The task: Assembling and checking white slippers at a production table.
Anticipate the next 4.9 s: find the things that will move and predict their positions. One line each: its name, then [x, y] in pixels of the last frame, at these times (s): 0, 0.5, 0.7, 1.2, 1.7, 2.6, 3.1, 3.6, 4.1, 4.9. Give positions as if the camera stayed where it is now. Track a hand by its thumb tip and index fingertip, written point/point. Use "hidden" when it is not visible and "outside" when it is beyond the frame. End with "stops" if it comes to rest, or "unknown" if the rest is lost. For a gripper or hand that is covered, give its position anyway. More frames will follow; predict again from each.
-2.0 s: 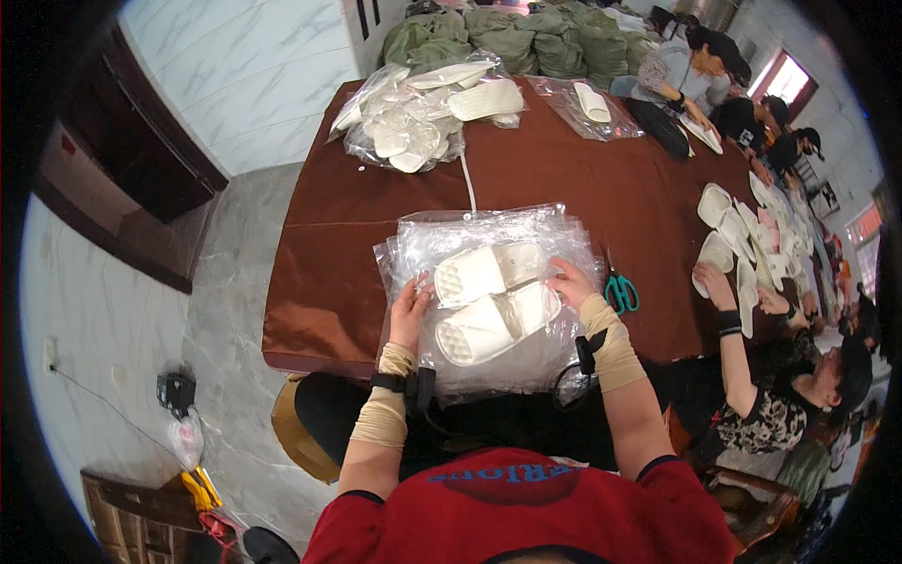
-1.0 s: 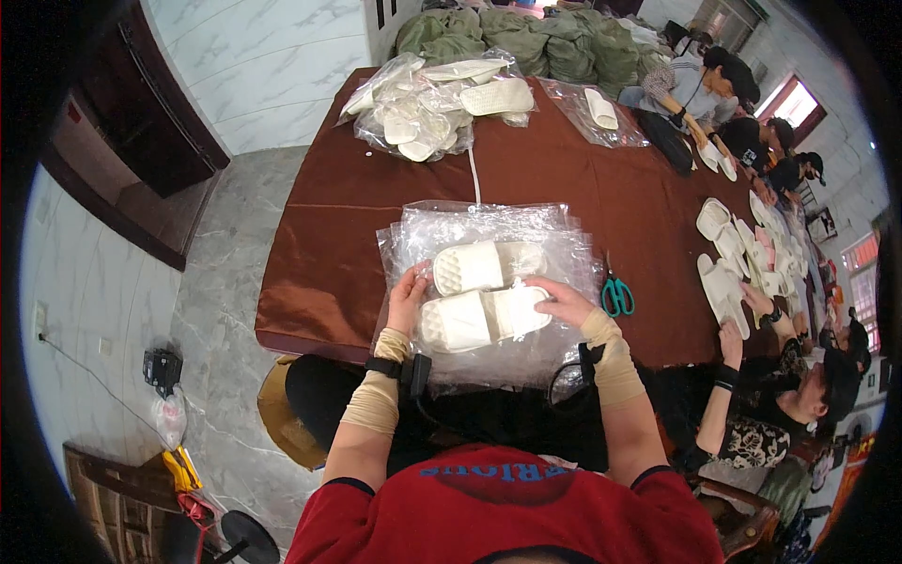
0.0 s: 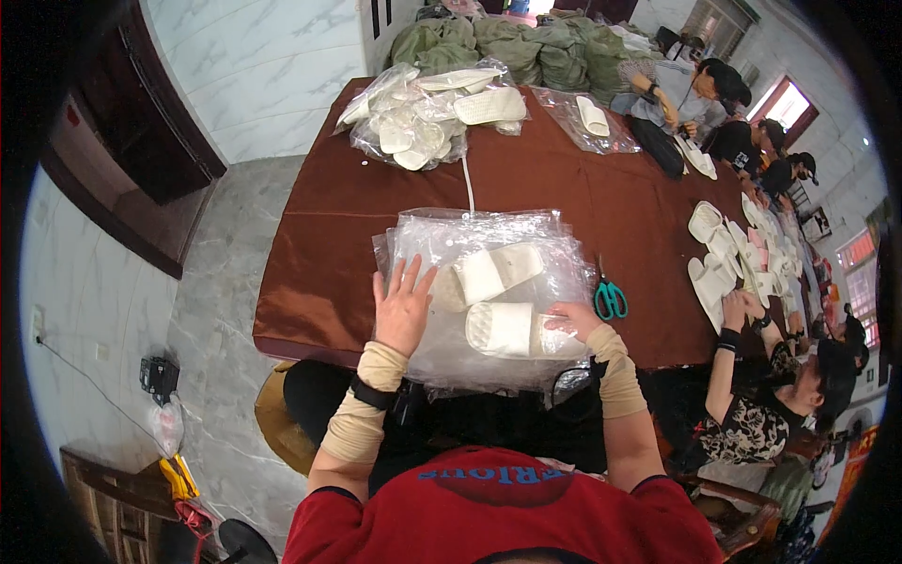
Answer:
pair of white slippers: [513, 303] [558, 302] [619, 264] [640, 237] [659, 210] stops
pair of white slippers: hidden hidden hidden hidden hidden [488, 134] [470, 184] [484, 323] stops
clear plastic bag: hidden hidden hidden hidden hidden [497, 111] [495, 123] [511, 301] [509, 309] [504, 309]
left hand: [427, 296]/[429, 265] [423, 306]/[419, 277] [423, 305]/[417, 278] [428, 308]/[421, 280] [432, 311]/[424, 282] [427, 306]/[421, 278] [427, 304]/[420, 277] [411, 309]/[416, 278] [407, 311]/[412, 279] [414, 305]/[413, 283]
right hand: [547, 327]/[546, 316] [614, 303]/[614, 290] [679, 252]/[677, 238] [543, 148]/[533, 124] [433, 153]/[413, 143] [552, 93]/[535, 69] [567, 13]/[569, 7] [627, 258]/[622, 254] [564, 288]/[552, 287] [582, 294]/[590, 288]

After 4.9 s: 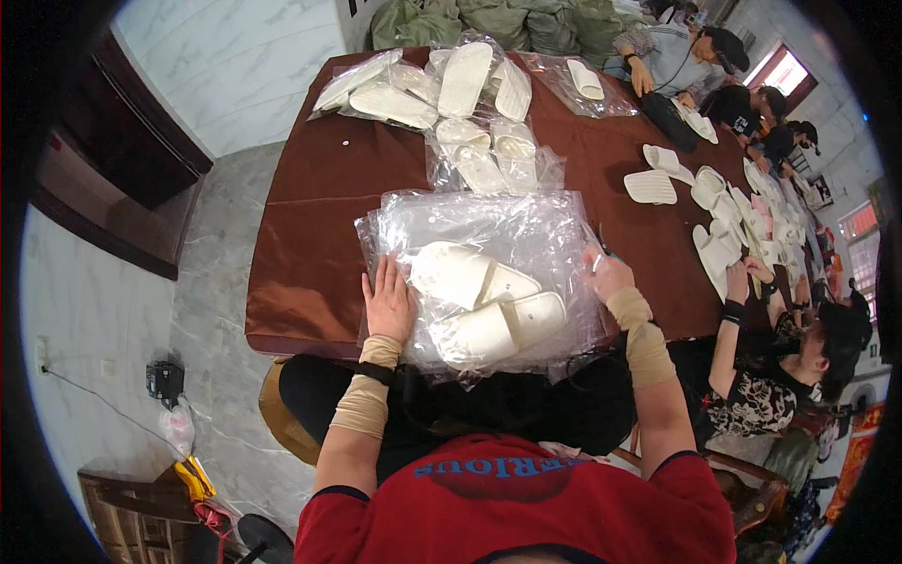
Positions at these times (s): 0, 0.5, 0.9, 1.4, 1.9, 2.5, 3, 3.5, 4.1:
pair of white slippers: [486, 303] [488, 304] [479, 313] [474, 292] [471, 279] [561, 271] [659, 216] [673, 222] [673, 222]
pair of white slippers: [489, 157] [489, 157] [489, 157] [489, 157] [489, 157] [489, 157] [489, 157] [504, 125] [430, 133]
clear plastic bag: [500, 286] [495, 294] [490, 301] [484, 289] [474, 288] [492, 284] stops
clear plastic bag: [493, 159] [493, 159] [493, 159] [493, 159] [493, 159] [493, 159] [493, 159] [508, 120] [428, 105]
right hand: [583, 267]/[591, 261] [547, 296]/[538, 281] [533, 319]/[530, 301] [529, 311]/[524, 298] [513, 295]/[510, 283] [591, 280]/[596, 266] [647, 189]/[651, 173] [535, 101]/[538, 98] outside

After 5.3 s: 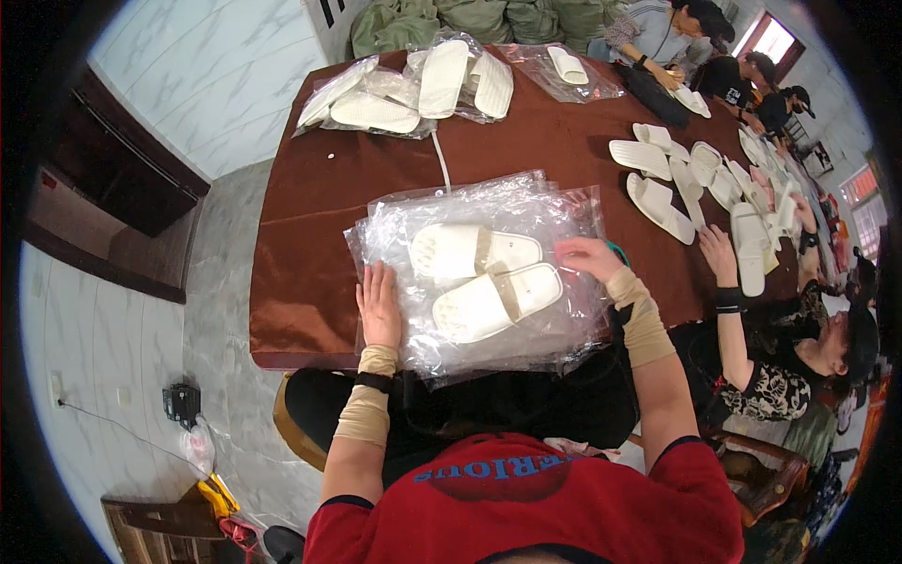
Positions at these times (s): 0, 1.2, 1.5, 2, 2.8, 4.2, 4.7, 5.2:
pair of white slippers: [488, 279] [500, 271] [616, 258] [483, 252] [478, 276] [472, 280] [472, 280] [460, 280]
teal scissors: [617, 254] [617, 254] [617, 254] [617, 254] [599, 251] [567, 237] [602, 260] [602, 260]
left hand: [394, 289]/[389, 269] [409, 303]/[400, 273] unknown
right hand: [565, 262]/[556, 252] [545, 261]/[544, 242] [664, 244]/[666, 228] [548, 253]/[546, 240] [603, 265]/[610, 243] [561, 247]/[565, 222] [567, 238]/[570, 232] [484, 306]/[481, 293]

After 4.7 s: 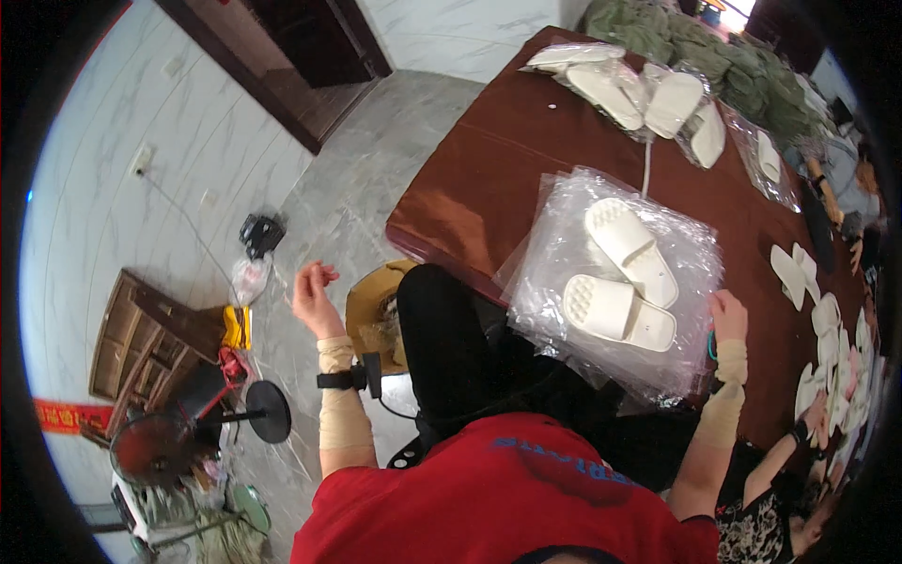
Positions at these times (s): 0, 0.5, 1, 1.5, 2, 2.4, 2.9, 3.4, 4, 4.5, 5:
pair of white slippers: [624, 282] [623, 274] [652, 271] [730, 245] [813, 282] hidden hidden hidden hidden hidden hidden
pair of white slippers: [672, 104] [672, 104] [672, 104] [672, 104] [672, 104] [721, 139] [654, 195] [610, 246] [605, 251] [610, 243] [652, 264]
clear plastic bag: [672, 102] [672, 102] [672, 102] [672, 102] [672, 102] [728, 129] [676, 195] [620, 255] [616, 259] [612, 250] [628, 264]
left hand: [314, 269]/[321, 265] [426, 233]/[418, 214] [590, 250]/[597, 222] [587, 253]/[592, 220] [587, 257]/[594, 231] [587, 255]/[594, 231] [587, 262]/[590, 241] [583, 266]/[586, 247] [566, 277]/[569, 261] [577, 271]/[580, 248] [585, 256]/[593, 229]
right hand: [709, 299]/[712, 296] [625, 308]/[626, 297] [659, 324]/[665, 312] [737, 277]/[739, 266] [667, 157]/[663, 140] [757, 85]/[762, 95] [783, 153]/[775, 156] [686, 286]/[682, 283] [659, 275]/[665, 272] [663, 265]/[660, 260] [702, 299]/[701, 291]

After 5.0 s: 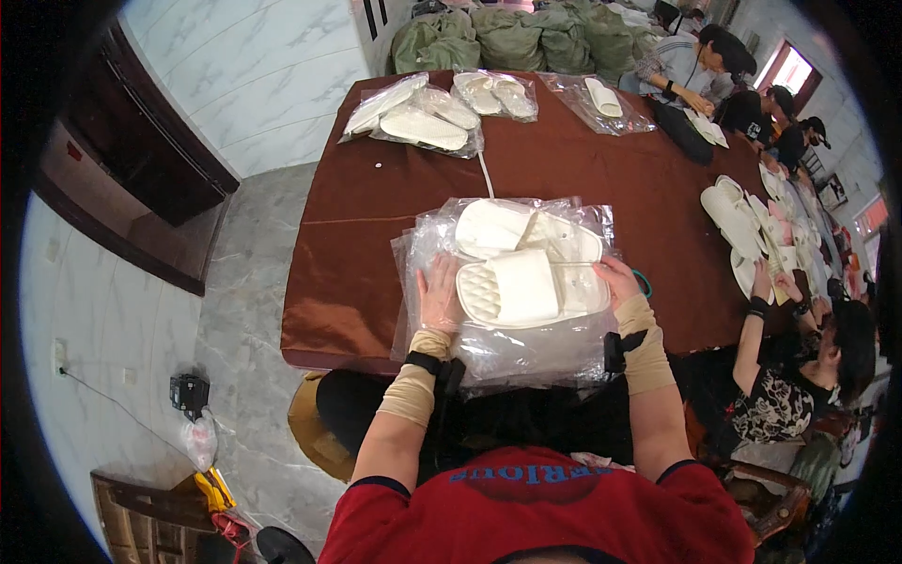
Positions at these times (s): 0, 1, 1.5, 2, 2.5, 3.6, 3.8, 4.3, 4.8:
pair of white slippers: [528, 264] [555, 278] [620, 241] [516, 291] [518, 286] [532, 292] [532, 292] [510, 295] [531, 289]
teal scissors: [641, 282] hidden hidden [615, 275] [623, 284] [603, 269] [617, 291] [629, 289] [629, 289]
clear plastic bag: [507, 275] [504, 291] [505, 299] stops
left hand: [463, 291]/[458, 262] [435, 314]/[427, 284] unknown
right hand: [592, 266]/[588, 259] [613, 262]/[615, 254] [687, 249]/[688, 239] [617, 278]/[621, 260] [620, 287]/[630, 265] [604, 276]/[611, 255] [617, 292]/[624, 275] [523, 302]/[528, 289] [579, 311]/[566, 305]

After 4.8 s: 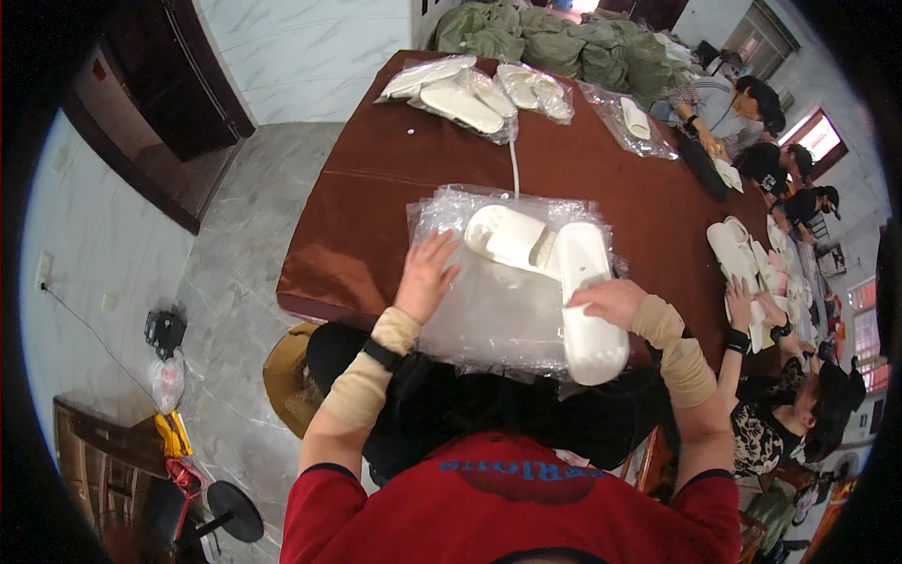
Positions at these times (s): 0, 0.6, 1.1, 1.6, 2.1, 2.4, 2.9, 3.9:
pair of white slippers: [557, 271] [528, 239] [677, 206] [674, 204] hidden hidden hidden hidden
pair of white slippers in clear bag: [467, 102] [467, 102] [467, 102] [467, 102] [540, 122] [565, 172] [523, 275] [521, 274]
left hand: [453, 267]/[454, 241] [470, 263]/[476, 233] [472, 260]/[474, 232] [473, 266]/[474, 243] [472, 264]/[475, 241] [467, 254]/[469, 229] [452, 242]/[451, 224] unknown
right hand: [589, 306]/[578, 298] [545, 269]/[539, 267] [672, 204]/[667, 195] [492, 146]/[497, 128] [585, 53]/[592, 59] [632, 76]/[627, 79] [606, 269]/[601, 274] [635, 334]/[639, 330]

